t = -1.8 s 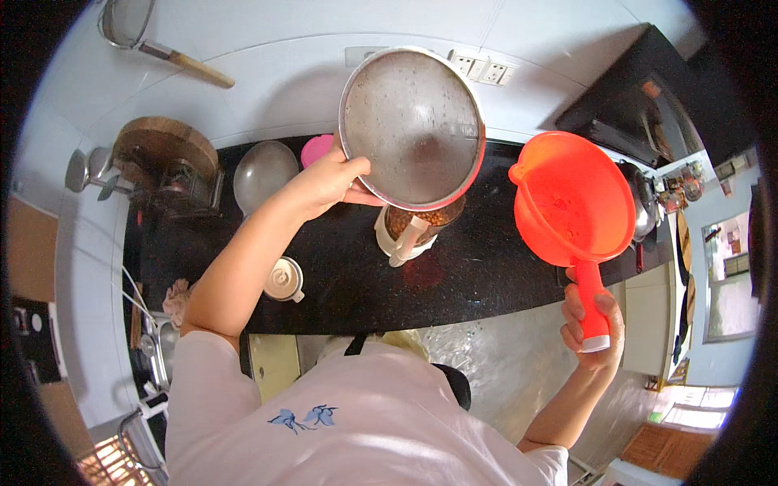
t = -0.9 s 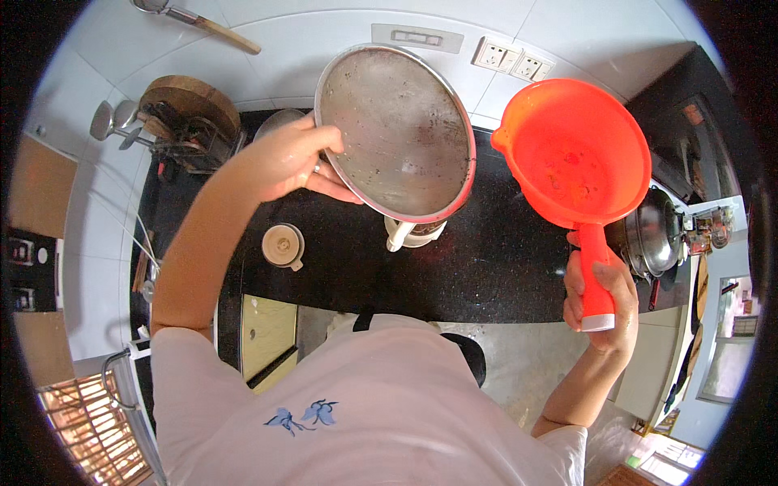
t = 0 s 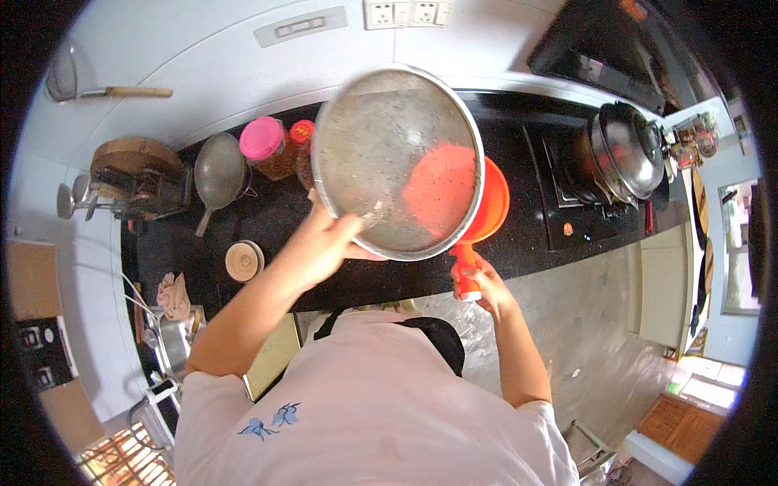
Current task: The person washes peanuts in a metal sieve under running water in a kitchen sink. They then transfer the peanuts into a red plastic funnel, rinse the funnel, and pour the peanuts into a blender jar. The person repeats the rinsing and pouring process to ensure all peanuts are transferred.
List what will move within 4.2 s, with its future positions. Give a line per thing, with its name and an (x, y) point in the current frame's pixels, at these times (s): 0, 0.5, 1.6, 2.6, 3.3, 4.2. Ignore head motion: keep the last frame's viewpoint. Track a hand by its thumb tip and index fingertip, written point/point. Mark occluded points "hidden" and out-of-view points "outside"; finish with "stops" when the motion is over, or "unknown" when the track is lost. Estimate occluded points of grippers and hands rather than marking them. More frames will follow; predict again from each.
metal mesh sieve: (397, 163) (432, 198) (438, 199) (439, 195) (451, 197) (450, 178)
red plastic scoop with handle: (468, 204) (472, 219) stops
left hand: (355, 217)/(356, 187) (405, 243)/(389, 198) (415, 245)/(394, 198) (407, 233)/(393, 189) (413, 235)/(412, 214) (411, 221)/(412, 191)
right hand: (464, 270)/(453, 252) (458, 280)/(449, 264) (469, 189)/(460, 188) (446, 231)/(446, 204) (428, 204)/(425, 167) (433, 225)/(423, 195)

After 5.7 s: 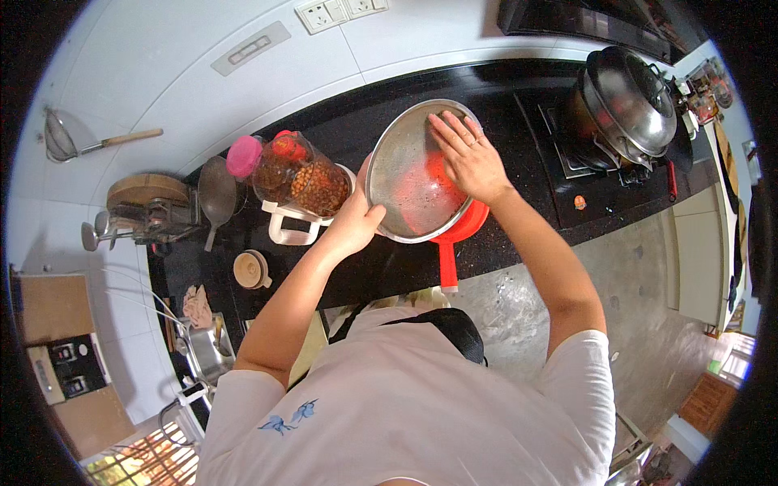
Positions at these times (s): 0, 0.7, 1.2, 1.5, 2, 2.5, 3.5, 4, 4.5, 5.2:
left hand: (381, 208)/(373, 157) (372, 210)/(359, 159) (380, 215)/(374, 174) (374, 209)/(362, 159) (378, 206)/(363, 154) (383, 213)/(370, 159) (389, 219)/(375, 171) (395, 223)/(377, 176) (378, 217)/(360, 169) (389, 220)/(378, 172)
right hand: (448, 161)/(436, 128) (434, 197)/(424, 162) (407, 176)/(408, 134) (424, 191)/(419, 160) (419, 218)/(406, 185) (434, 216)/(428, 180) (445, 212)/(437, 200) (449, 175)/(438, 175) (408, 219)/(426, 188) (413, 203)/(410, 186)

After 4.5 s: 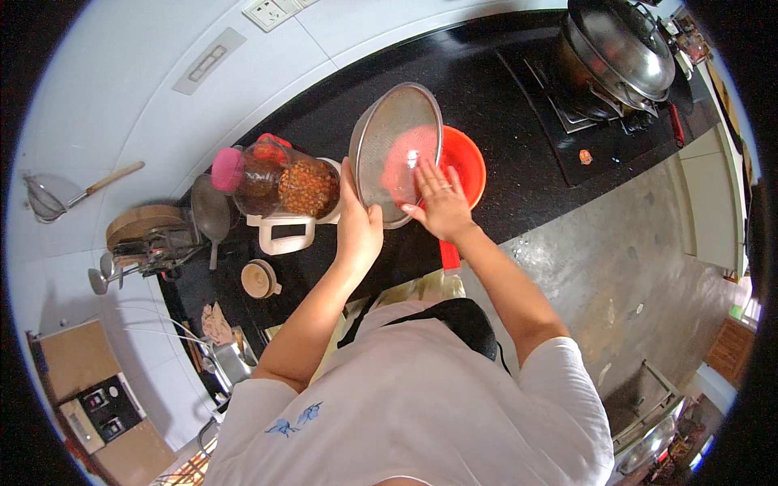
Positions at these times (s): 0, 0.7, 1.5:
metal mesh sieve: (396, 154) (411, 148) (408, 147)
left hand: (372, 207)/(343, 161) (384, 208)/(361, 161) (380, 206)/(357, 159)
right hand: (406, 202)/(420, 166) (409, 185)/(402, 167) (434, 176)/(437, 172)

